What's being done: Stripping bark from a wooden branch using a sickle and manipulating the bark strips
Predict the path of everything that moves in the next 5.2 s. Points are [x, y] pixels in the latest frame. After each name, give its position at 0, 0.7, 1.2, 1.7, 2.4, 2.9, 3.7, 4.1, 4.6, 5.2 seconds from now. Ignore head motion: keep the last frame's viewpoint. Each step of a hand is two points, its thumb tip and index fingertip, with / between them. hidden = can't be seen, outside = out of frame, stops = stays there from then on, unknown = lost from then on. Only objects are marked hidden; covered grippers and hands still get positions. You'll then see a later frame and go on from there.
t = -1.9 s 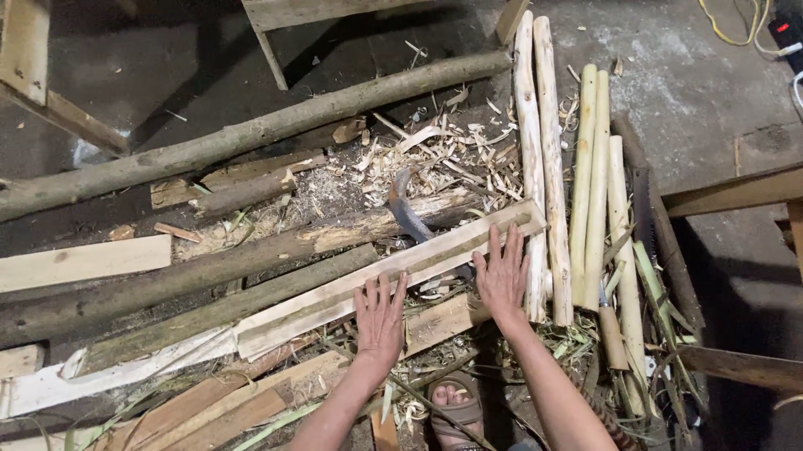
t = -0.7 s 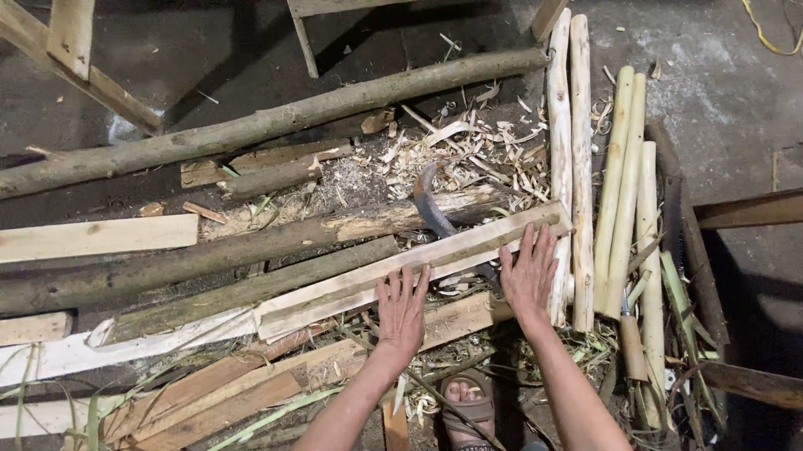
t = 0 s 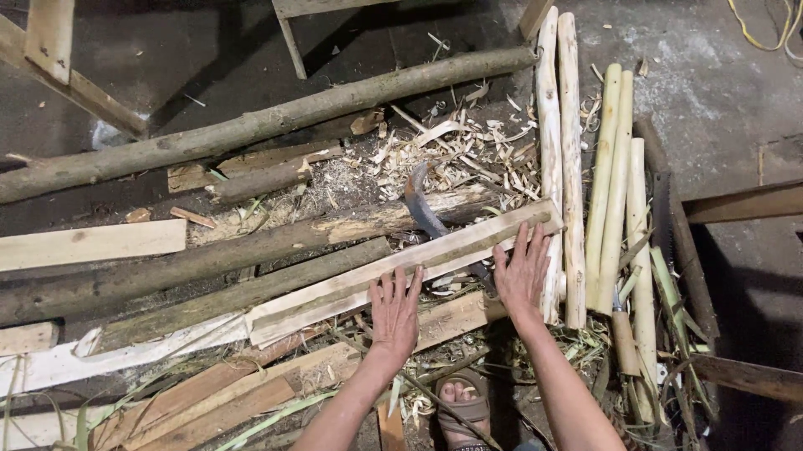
long green bark strip: [405, 272] [408, 272] [416, 279] [448, 280] [451, 317] [457, 312] [464, 332] [444, 406] outside outside
left hand: [409, 309]/[419, 267] [406, 306]/[417, 272] [412, 284]/[411, 279] [436, 289]/[446, 283] [439, 323]/[453, 291] [436, 342]/[457, 304] [403, 365]/[414, 336] [367, 442]/[371, 429] outside outside
right hand: [495, 246]/[523, 224] [437, 273]/[433, 262] [426, 282]/[429, 274] [443, 283]/[459, 268] [521, 261]/[510, 257] [542, 232]/[539, 221] [535, 294]/[522, 289] [564, 402]/[556, 391] outside outside

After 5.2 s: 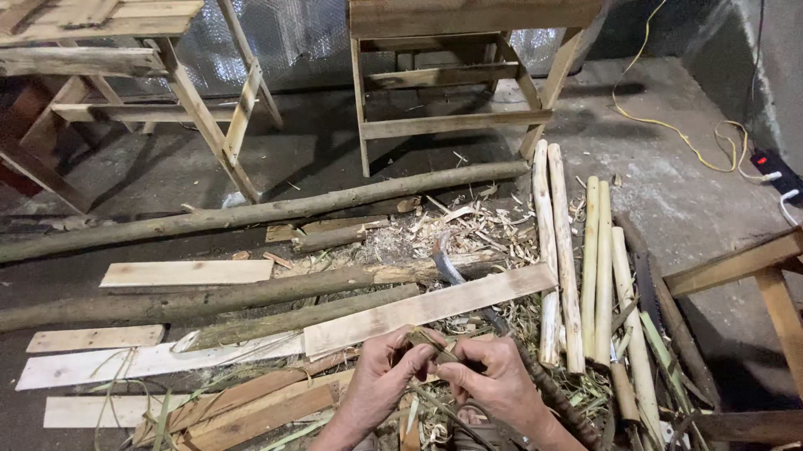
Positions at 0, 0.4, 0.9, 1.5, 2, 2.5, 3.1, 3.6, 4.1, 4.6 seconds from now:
long green bark strip: [437, 350] [433, 346] [392, 329] [402, 314] [414, 319] [415, 320] [419, 318] [423, 322] [422, 333] [416, 325]
left hand: [429, 350]/[443, 346] [418, 339]/[430, 340] [313, 311]/[320, 314] [308, 311]/[309, 316] [325, 319]/[329, 314] [327, 321]/[326, 320] [324, 322]/[322, 324] [339, 325]/[339, 324] [354, 334]/[356, 334] [357, 330]/[351, 330]
right hand: [440, 370]/[451, 386] [440, 366]/[443, 382] [469, 352]/[465, 351] [476, 359]/[481, 286] [477, 325]/[475, 313] [492, 324]/[496, 314] [505, 318]/[503, 309] [510, 315]/[513, 311] [499, 326]/[498, 323] [484, 316]/[486, 315]

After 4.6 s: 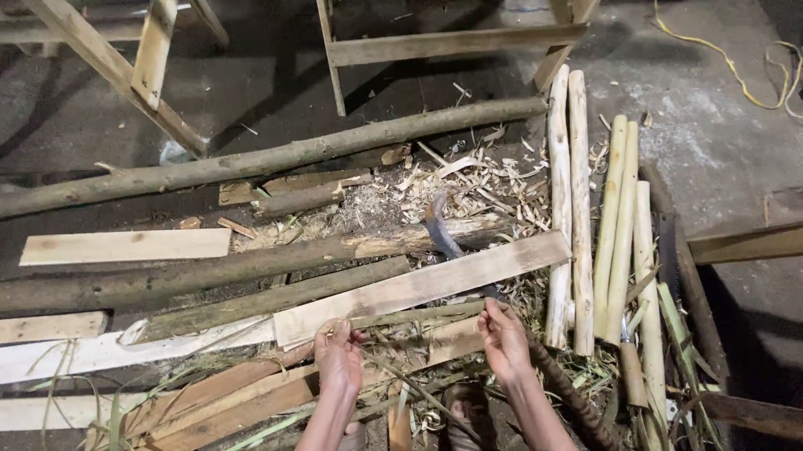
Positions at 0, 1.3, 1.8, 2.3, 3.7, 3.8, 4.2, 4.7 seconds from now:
long green bark strip: [412, 316] [351, 316] [353, 316] [357, 310] [356, 309] [356, 309] [351, 315] [349, 315]
left hand: [343, 323]/[335, 321] [287, 333]/[271, 332] [289, 334]/[282, 333] [302, 330]/[300, 327] [382, 341]/[363, 305] [384, 342]/[367, 306] [383, 343]/[371, 306] [389, 332]/[394, 295]
right hand: [492, 305]/[493, 301] [420, 304]/[425, 296] [421, 296]/[422, 291] [420, 293]/[422, 290] [418, 296]/[420, 292] [417, 296]/[419, 292] [429, 296]/[428, 287] [456, 332]/[456, 324]

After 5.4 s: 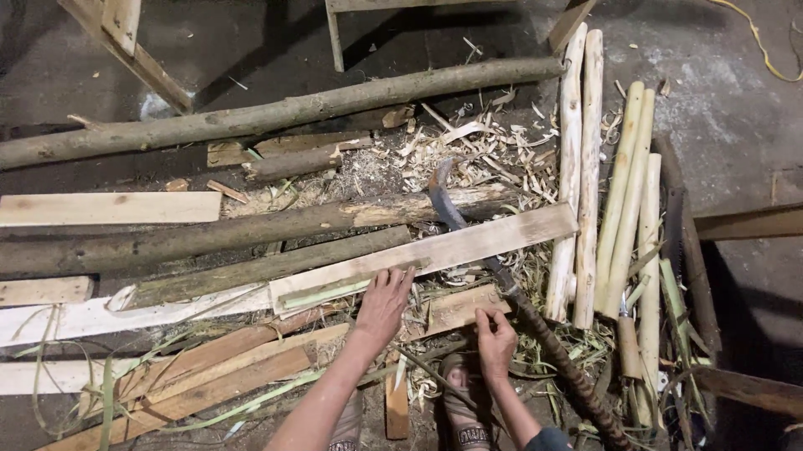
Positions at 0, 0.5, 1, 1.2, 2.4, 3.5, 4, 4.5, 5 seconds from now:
small wooden-handled knife: [626, 328] [626, 328] [626, 328] [626, 328] [449, 300] [448, 308] [448, 314] [449, 301] [446, 301]
right hand: [479, 313]/[477, 311] [515, 337]/[516, 335] [649, 402]/[651, 405] [622, 342]/[640, 330] [457, 332]/[455, 298] [455, 334]/[452, 300] [456, 347]/[452, 313] [453, 331]/[450, 299] [458, 338]/[451, 296]

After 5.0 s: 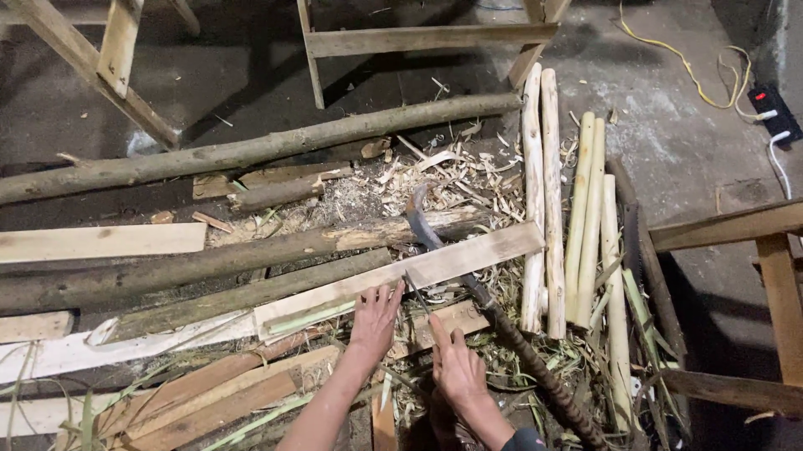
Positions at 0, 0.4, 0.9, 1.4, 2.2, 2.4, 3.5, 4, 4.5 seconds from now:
long green bark strip: [333, 309] [332, 310] [331, 308] [331, 310] [334, 308] [336, 307] [481, 232] [486, 259] [488, 256]
small wooden-handled knife: [430, 316] [435, 322] [433, 331] [429, 352] [434, 330] stops
left hand: [381, 319]/[398, 278] [376, 317]/[398, 276] [379, 317]/[396, 275] [372, 311]/[399, 277] [390, 325]/[404, 288] [393, 321]/[404, 288] [393, 312]/[408, 283] stops
right hand: [443, 351]/[435, 309] [442, 351]/[436, 318] [443, 362]/[436, 330] [436, 360]/[443, 349] [431, 283]/[424, 279] [427, 281]/[419, 277] [426, 283]/[429, 280] [425, 288]/[426, 292] [452, 273]/[443, 283]

